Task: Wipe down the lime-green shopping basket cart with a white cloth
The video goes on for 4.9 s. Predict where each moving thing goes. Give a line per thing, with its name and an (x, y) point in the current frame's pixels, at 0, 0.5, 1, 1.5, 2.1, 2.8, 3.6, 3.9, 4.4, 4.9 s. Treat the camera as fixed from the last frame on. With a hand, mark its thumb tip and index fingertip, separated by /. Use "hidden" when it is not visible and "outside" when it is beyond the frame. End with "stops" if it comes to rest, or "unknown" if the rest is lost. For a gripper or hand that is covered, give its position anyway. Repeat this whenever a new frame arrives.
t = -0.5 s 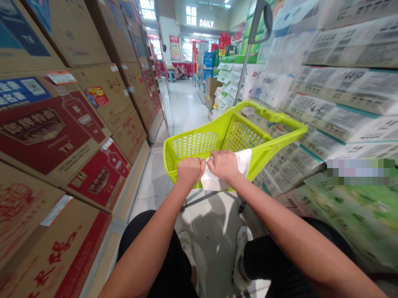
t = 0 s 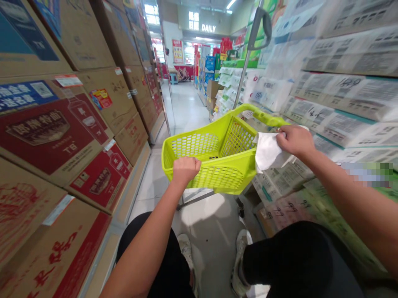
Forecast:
lime-green shopping basket cart: (219, 153) (223, 148) (217, 152) (223, 151) (222, 152) (217, 152) (198, 148) (190, 145) (186, 144) (187, 143)
white cloth: (271, 151) (234, 170) (250, 159) (209, 173) (248, 160) (234, 166) (220, 153) (211, 155) (207, 166) (204, 170)
left hand: (196, 159)/(192, 165) (203, 162)/(199, 168) (195, 156)/(197, 158) (175, 158)/(175, 145) (175, 167)/(183, 164) (173, 164)/(177, 170) (200, 170)/(194, 175) (187, 163)/(184, 165) (199, 176)/(195, 174) (197, 166)/(193, 171)
right hand: (276, 136)/(276, 137) (220, 160)/(224, 162) (241, 148)/(248, 152) (194, 165)/(202, 162) (238, 149)/(246, 151) (226, 153)/(232, 156) (215, 146)/(215, 144) (205, 159)/(205, 153) (204, 180)/(204, 168) (203, 169)/(201, 161)

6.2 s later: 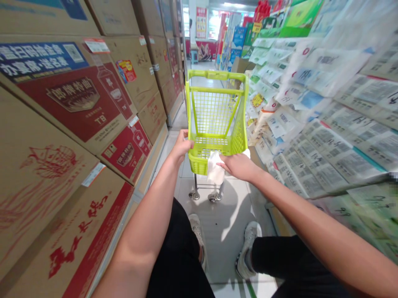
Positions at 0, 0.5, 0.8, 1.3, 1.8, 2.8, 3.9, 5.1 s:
lime-green shopping basket cart: (216, 128) (225, 129) (229, 129) (237, 132) (233, 131) (236, 132) (238, 130) (245, 133)
white cloth: (223, 166) (221, 172) (220, 173) (232, 179) (232, 175) (234, 174) (234, 176) (240, 181)
left hand: (195, 144)/(193, 134) (207, 151)/(206, 131) (202, 147)/(206, 130) (212, 149)/(212, 133) (200, 147)/(207, 131) (203, 146)/(209, 131) (213, 149)/(215, 134) (213, 151)/(212, 135)
right hand: (218, 163)/(222, 161) (201, 167)/(207, 165) (211, 168)/(215, 166) (214, 171)/(219, 170) (224, 174)/(226, 173) (230, 175)/(231, 173) (212, 168)/(216, 167) (210, 169)/(215, 168)

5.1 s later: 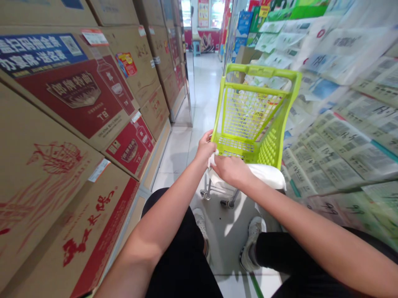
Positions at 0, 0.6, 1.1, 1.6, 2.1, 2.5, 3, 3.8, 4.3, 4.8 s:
lime-green shopping basket cart: (251, 127) (242, 129) (228, 127) (217, 121) (214, 124) (214, 124) (214, 124) (221, 127) (223, 127) (221, 130)
white cloth: (246, 177) (278, 169) (278, 157) (245, 150) (254, 155) (264, 153) (262, 152) (266, 153) (264, 153) (242, 155)
left hand: (217, 147)/(215, 130) (238, 150)/(233, 149) (224, 129)/(219, 121) (223, 135)/(223, 125) (235, 134)/(233, 123) (222, 130)/(219, 132) (240, 142)/(233, 125) (230, 129)/(221, 140) (222, 129)/(216, 140) (220, 130)/(215, 141)
right hand: (214, 165)/(219, 164) (260, 169)/(268, 176) (282, 148)/(281, 160) (231, 131)/(228, 137) (232, 134)/(234, 142) (253, 138)/(257, 145) (237, 134)/(237, 142) (256, 137)/(255, 145) (256, 138)/(257, 145) (230, 135)/(231, 144)

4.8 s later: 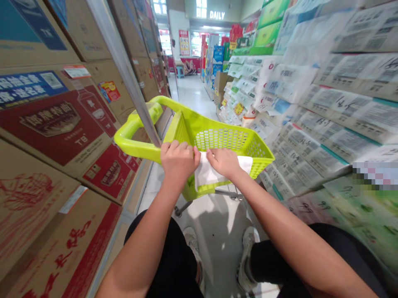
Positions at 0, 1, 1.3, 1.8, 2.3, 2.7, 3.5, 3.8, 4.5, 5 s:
white cloth: (221, 168) (248, 166) (233, 163) (247, 166) (225, 167) (236, 165) (221, 170) (235, 170) (231, 167) (217, 168)
left hand: (196, 148)/(193, 158) (188, 143)/(186, 153) (203, 148)/(198, 155) (195, 145)/(192, 155) (188, 146)/(187, 156) (199, 147)/(197, 157) (200, 149)/(197, 157) (187, 147)/(182, 157) (191, 144)/(186, 157) (195, 148)/(194, 159)
right hand: (207, 151)/(211, 158) (246, 153)/(248, 158) (220, 148)/(220, 152) (243, 152)/(246, 157) (212, 154)/(217, 156) (225, 150)/(227, 151) (207, 148)/(210, 154) (229, 152)/(233, 158) (225, 151)/(231, 160) (213, 157)/(213, 155)

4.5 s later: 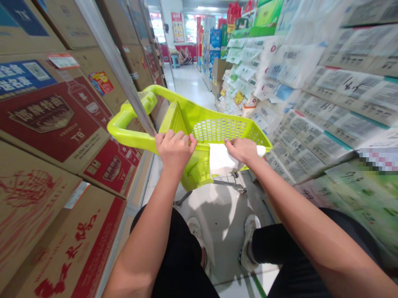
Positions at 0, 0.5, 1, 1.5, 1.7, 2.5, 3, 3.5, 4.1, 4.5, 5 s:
lime-green shopping basket cart: (196, 138) (199, 136) (193, 139) (194, 138) (193, 138) (197, 139) (196, 139) (199, 140) (198, 140) (203, 139) (204, 138)
white cloth: (231, 157) (218, 158) (246, 156) (222, 157) (234, 158) (240, 158) (226, 159) (225, 160) (249, 157) (224, 159) (245, 154)
left hand: (190, 135)/(185, 147) (195, 138)/(194, 149) (190, 137)/(186, 150) (189, 137)/(184, 149) (190, 138)/(187, 150) (197, 137)/(193, 149) (192, 139)/(189, 150) (204, 141)/(201, 152) (199, 139)/(194, 151) (208, 138)/(203, 149) (213, 137)/(210, 148)
right hand: (225, 141)/(231, 150) (213, 147)/(213, 146) (245, 152)/(247, 145) (219, 158)/(221, 144) (228, 148)/(231, 147) (227, 144)/(231, 146) (210, 141)/(219, 147) (214, 141)/(217, 150) (243, 143)/(245, 149) (214, 138)/(217, 147) (234, 138)/(238, 147)

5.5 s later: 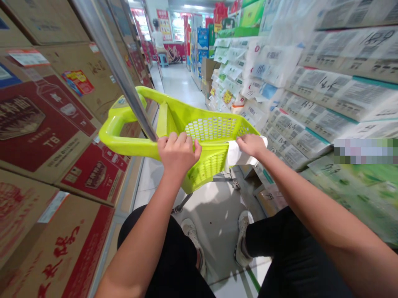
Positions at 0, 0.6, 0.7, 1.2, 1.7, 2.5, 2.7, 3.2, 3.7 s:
white cloth: (244, 151) (226, 163) (242, 159) (215, 160) (247, 155) (243, 155) (213, 160) (245, 156) (216, 156)
right hand: (237, 139)/(240, 146) (215, 147)/(220, 154) (233, 144)/(237, 151) (202, 140)/(207, 150) (240, 140)/(244, 148) (233, 141)/(237, 149) (197, 141)/(202, 150) (238, 141)/(241, 149) (207, 140)/(209, 147)

